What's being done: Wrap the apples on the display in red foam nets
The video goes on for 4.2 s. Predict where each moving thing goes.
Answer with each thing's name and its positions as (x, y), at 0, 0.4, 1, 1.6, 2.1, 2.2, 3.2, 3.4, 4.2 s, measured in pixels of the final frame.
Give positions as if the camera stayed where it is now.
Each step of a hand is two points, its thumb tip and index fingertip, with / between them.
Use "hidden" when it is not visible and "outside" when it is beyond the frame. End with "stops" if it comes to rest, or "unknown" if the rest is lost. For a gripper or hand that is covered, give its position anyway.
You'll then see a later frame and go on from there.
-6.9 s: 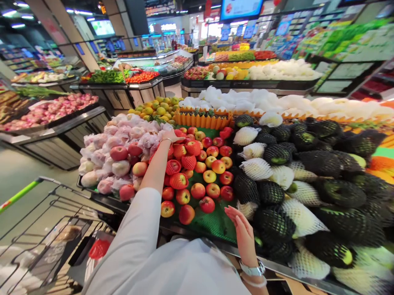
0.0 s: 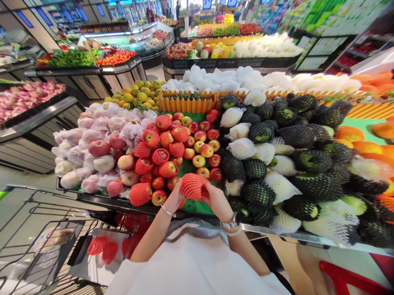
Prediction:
red foam net: (195, 187) (193, 186) (200, 184) (202, 192) (215, 198) (213, 198) (222, 196) (219, 194) (218, 201)
red-yellow apple: (194, 187) (194, 183) (201, 182) (202, 190) (216, 195) (214, 195) (224, 196) (220, 194) (218, 201)
right hand: (203, 196)/(199, 188) (208, 191)/(206, 179) (199, 199)/(210, 170) (211, 194)/(213, 169) (226, 188)/(214, 177) (228, 189)/(214, 177) (232, 191)/(219, 182) (233, 193)/(221, 183) (215, 204)/(217, 183)

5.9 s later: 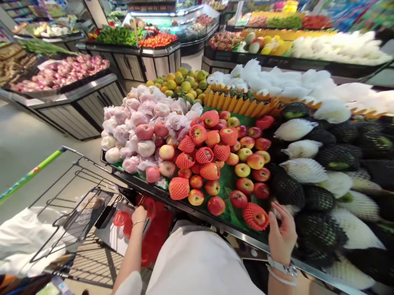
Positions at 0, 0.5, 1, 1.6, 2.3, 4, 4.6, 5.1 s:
red foam net: hidden (222, 210) (242, 202) (258, 203) (289, 206) (252, 200) (261, 199) (273, 199)
red-yellow apple: (255, 161) (255, 161) (255, 161) (255, 161) (255, 161) (244, 198) (252, 191) (265, 191)
right hand: (269, 213)/(271, 204) (238, 214)/(240, 200) (253, 204)/(256, 204) (258, 208)/(256, 198) (287, 209)/(287, 196) (246, 207)/(250, 189) (280, 229)/(300, 189) (263, 208)/(281, 188)

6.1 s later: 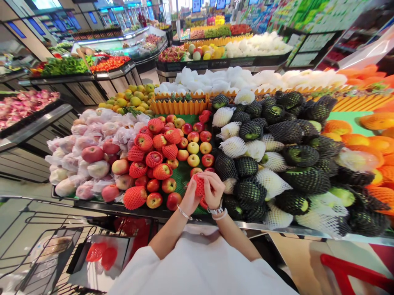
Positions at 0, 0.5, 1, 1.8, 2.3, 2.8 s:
red foam net: (199, 185) (202, 187) (195, 185) (190, 206) (197, 200) (200, 195)
red-yellow apple: (199, 185) (203, 183) (195, 185) (190, 206) (197, 199) (200, 195)
red apple: (191, 186) (191, 186) (191, 186) (191, 186) (191, 186) (183, 177)
left hand: (195, 178)/(203, 175) (213, 194)/(199, 177) (188, 181)/(193, 176) (191, 205)/(194, 184) (187, 190)/(189, 178) (187, 183)/(182, 170)
right hand: (205, 179)/(197, 178) (217, 186)/(206, 175) (222, 186)/(212, 167) (188, 227)/(183, 196) (194, 211)/(195, 189) (197, 204)/(199, 185)

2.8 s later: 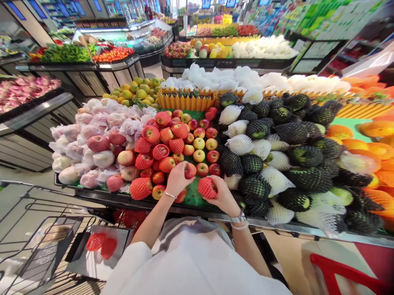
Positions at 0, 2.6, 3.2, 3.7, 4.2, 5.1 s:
red foam net: (207, 188) (195, 186) stops
red-yellow apple: (207, 188) (196, 185) stops
red foam net: (108, 248) (87, 232) (160, 206) (159, 209) (135, 195) (155, 201)
left hand: (194, 176)/(189, 163) (97, 235)/(100, 235) (158, 206)/(164, 203) (162, 213)/(165, 203) (139, 200)/(142, 193) (159, 211)/(162, 204)
right hand: (203, 196)/(207, 178) (187, 201)/(183, 197) (170, 202)/(168, 197) (171, 196)/(170, 191) (176, 202)/(179, 186) (174, 196)/(176, 186)

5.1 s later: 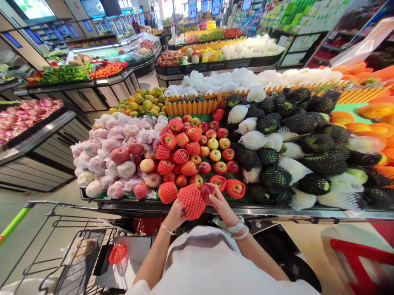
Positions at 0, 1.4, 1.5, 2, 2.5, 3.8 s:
red foam net: (191, 201) (185, 216) (184, 214) (182, 209) (182, 211) (189, 203)
dark red apple: (206, 193) (186, 215) (185, 214) (183, 210) (181, 212) (181, 206)
left hand: (194, 211)/(195, 203) (180, 201)/(176, 210) (174, 201)/(175, 205) (171, 208)/(175, 196) (181, 222)/(176, 200) (192, 212)/(178, 194)
right hand: (208, 194)/(205, 185) (195, 207)/(185, 201) (195, 207)/(185, 200) (193, 203)/(183, 198) (191, 205)/(182, 199) (191, 205)/(193, 201)

